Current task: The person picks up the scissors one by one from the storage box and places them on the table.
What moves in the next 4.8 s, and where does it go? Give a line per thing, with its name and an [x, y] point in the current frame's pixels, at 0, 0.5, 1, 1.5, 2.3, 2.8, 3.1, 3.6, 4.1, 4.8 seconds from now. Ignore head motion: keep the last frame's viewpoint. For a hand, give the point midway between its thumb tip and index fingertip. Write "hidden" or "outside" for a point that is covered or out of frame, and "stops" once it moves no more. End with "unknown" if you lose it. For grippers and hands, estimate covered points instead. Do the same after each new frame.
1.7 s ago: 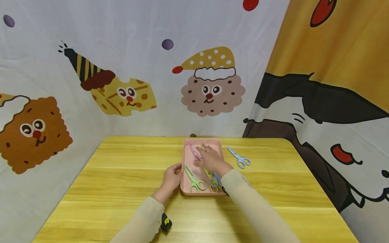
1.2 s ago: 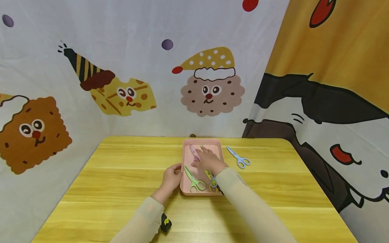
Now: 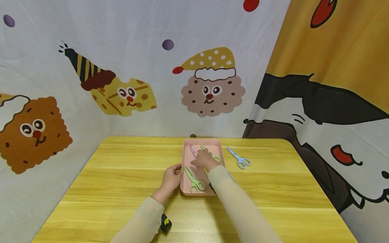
pink scissors: [195, 153] [195, 152] [193, 153] [192, 155] [194, 155] [196, 153] [196, 151] [196, 151] [199, 150] [203, 150]
right hand: [195, 159] [195, 165] [197, 166] [198, 166] [199, 164] [201, 161] [200, 157] [200, 157] [202, 155] [205, 156]

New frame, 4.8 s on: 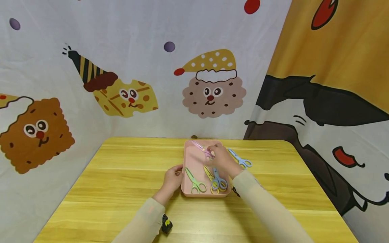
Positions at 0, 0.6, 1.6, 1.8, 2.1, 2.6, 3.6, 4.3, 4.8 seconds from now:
pink scissors: [204, 151] [210, 150] [223, 148] [226, 148] [229, 149] [234, 151] [245, 153] [251, 153] [255, 155]
right hand: [206, 157] [214, 157] [225, 154] [230, 155] [234, 157] [239, 158] [250, 160] [255, 160] [260, 162]

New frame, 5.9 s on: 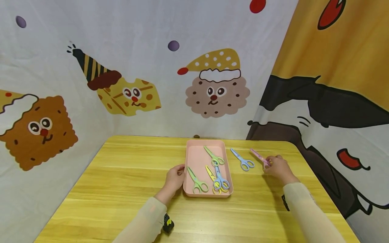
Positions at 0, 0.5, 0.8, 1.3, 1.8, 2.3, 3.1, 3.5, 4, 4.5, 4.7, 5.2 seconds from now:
right hand: [267, 167] [266, 167] [266, 168] [266, 168] [265, 168] [265, 167] [265, 167] [264, 166] [264, 167] [263, 159] [260, 157] [252, 154]

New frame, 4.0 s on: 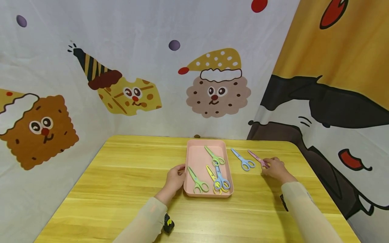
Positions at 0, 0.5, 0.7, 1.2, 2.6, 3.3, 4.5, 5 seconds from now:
right hand: [265, 167] [264, 159] [260, 157] [252, 154] [223, 160] [212, 167] [196, 178] [194, 182]

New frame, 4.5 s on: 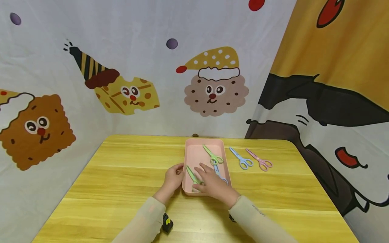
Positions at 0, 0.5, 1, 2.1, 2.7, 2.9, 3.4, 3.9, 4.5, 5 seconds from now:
light green scissors: [195, 179] [195, 179] [195, 179] [195, 178] [196, 177] [197, 177] [199, 177] [199, 176] [201, 173] [203, 169]
right hand: [194, 177] [192, 181] [193, 187] [198, 187] [202, 185] [203, 186] [204, 185] [205, 183] [206, 180] [206, 174]

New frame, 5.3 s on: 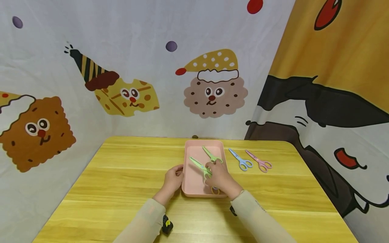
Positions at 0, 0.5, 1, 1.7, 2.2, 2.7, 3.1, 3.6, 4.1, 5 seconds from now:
light green scissors: [203, 169] [204, 168] [206, 166] [212, 162] [216, 160] [223, 159] [227, 159] [232, 159] [238, 158] [249, 156]
right hand: [207, 174] [208, 174] [210, 172] [215, 169] [220, 166] [225, 164] [231, 166] [235, 164] [242, 163] [252, 162]

